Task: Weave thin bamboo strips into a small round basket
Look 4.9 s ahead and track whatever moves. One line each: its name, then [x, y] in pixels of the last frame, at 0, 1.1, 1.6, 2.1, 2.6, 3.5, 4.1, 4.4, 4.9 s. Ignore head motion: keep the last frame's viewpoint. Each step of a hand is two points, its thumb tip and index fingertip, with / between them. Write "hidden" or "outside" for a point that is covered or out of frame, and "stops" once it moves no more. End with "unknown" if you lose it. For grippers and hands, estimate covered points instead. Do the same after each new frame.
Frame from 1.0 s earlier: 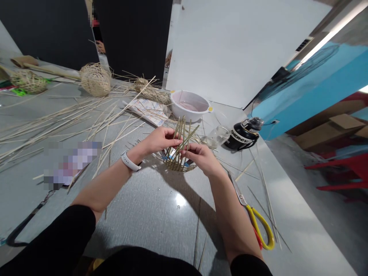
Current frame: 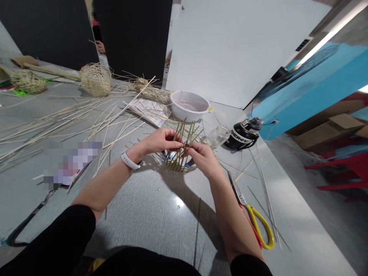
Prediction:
left hand: [182, 146]/[183, 144] [186, 148]/[183, 148] [184, 143]/[179, 144] [183, 144]/[178, 146] [183, 144]/[176, 146] unknown
right hand: [184, 148]/[184, 154] [187, 148]/[190, 149] [183, 147]/[187, 150] [181, 149]/[187, 144] [181, 147]/[189, 147] [186, 145]/[193, 144] stops

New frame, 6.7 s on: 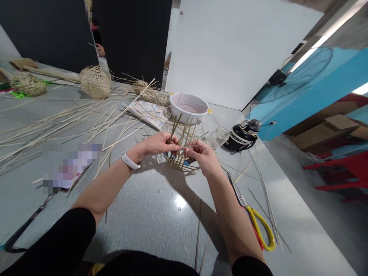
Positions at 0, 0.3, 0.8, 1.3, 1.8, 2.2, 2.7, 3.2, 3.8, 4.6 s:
partly woven bamboo basket: [178, 156] [178, 157] [177, 156] [177, 155] [177, 155] [176, 156] [177, 158] [177, 159] [178, 161] [172, 152]
left hand: [183, 149]/[177, 150] [188, 149]/[183, 149] [182, 144]/[179, 144] [184, 145]/[181, 143] [184, 145]/[181, 144] [182, 146]/[185, 137] [185, 151]/[185, 146] [185, 153]/[187, 146] [187, 157]/[187, 152] [181, 143]/[180, 140]
right hand: [184, 148]/[188, 148] [181, 151]/[186, 151] [182, 149]/[185, 147] [184, 146]/[188, 148] [185, 146]/[187, 146] [183, 150]/[186, 132] [189, 141]/[188, 138] [191, 141]/[191, 140] [189, 143]/[195, 143] [195, 143]/[199, 140]

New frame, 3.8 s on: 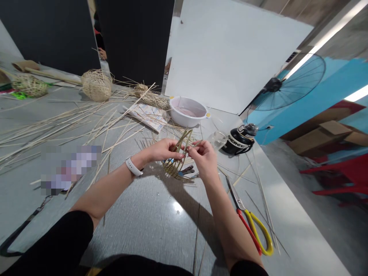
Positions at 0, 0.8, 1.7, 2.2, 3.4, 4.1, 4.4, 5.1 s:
partly woven bamboo basket: [177, 163] [171, 155] [175, 158] [178, 157] [184, 158] stops
left hand: [186, 160]/[186, 155] [180, 146]/[179, 143] [186, 152]/[186, 147] [187, 153]/[184, 142] [187, 154]/[182, 152] [186, 155]/[184, 148] stops
right hand: [188, 146]/[194, 146] [193, 146]/[198, 144] [177, 158]/[178, 159] [179, 155]/[182, 159] [187, 152]/[188, 157] [187, 155]/[186, 159] stops

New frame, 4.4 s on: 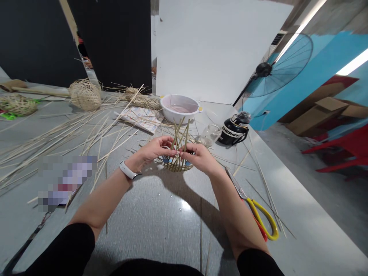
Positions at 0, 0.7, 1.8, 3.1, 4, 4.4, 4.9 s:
partly woven bamboo basket: [177, 158] [177, 158] [178, 163] [175, 154] [169, 159] stops
left hand: [178, 154]/[177, 146] [179, 155]/[177, 144] [179, 163]/[181, 148] [177, 145]/[172, 143] [174, 152]/[166, 150] [173, 152]/[168, 152] [175, 152]/[170, 153]
right hand: [180, 153]/[180, 158] [179, 153]/[182, 158] [177, 158]/[178, 161] [179, 147]/[180, 152] [174, 151]/[176, 154] [173, 151]/[177, 152] [172, 151]/[177, 147]

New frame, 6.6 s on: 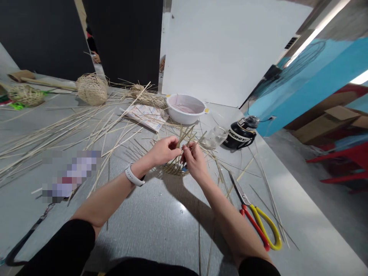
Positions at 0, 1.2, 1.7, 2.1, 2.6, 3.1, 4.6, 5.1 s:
right hand: [183, 145]/[186, 150] [183, 151]/[185, 156] [183, 148]/[187, 150] [185, 149]/[189, 151] [182, 152]/[185, 155] [183, 149]/[185, 151] [181, 153]/[185, 149] [187, 143]/[185, 152]

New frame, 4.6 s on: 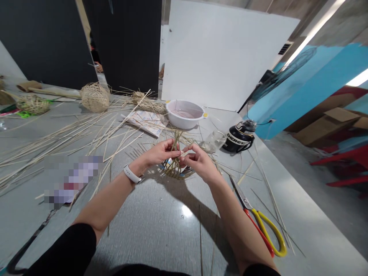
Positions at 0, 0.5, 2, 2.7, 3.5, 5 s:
left hand: [184, 154]/[180, 151] [180, 153]/[179, 150] [182, 150]/[178, 150] [183, 161]/[181, 156] [176, 157]/[176, 157] [179, 153]/[174, 158]
right hand: [180, 157]/[184, 154] [186, 148]/[184, 157] [179, 162]/[176, 157] [183, 155]/[188, 160] [185, 153]/[189, 158] [184, 155]/[186, 156]

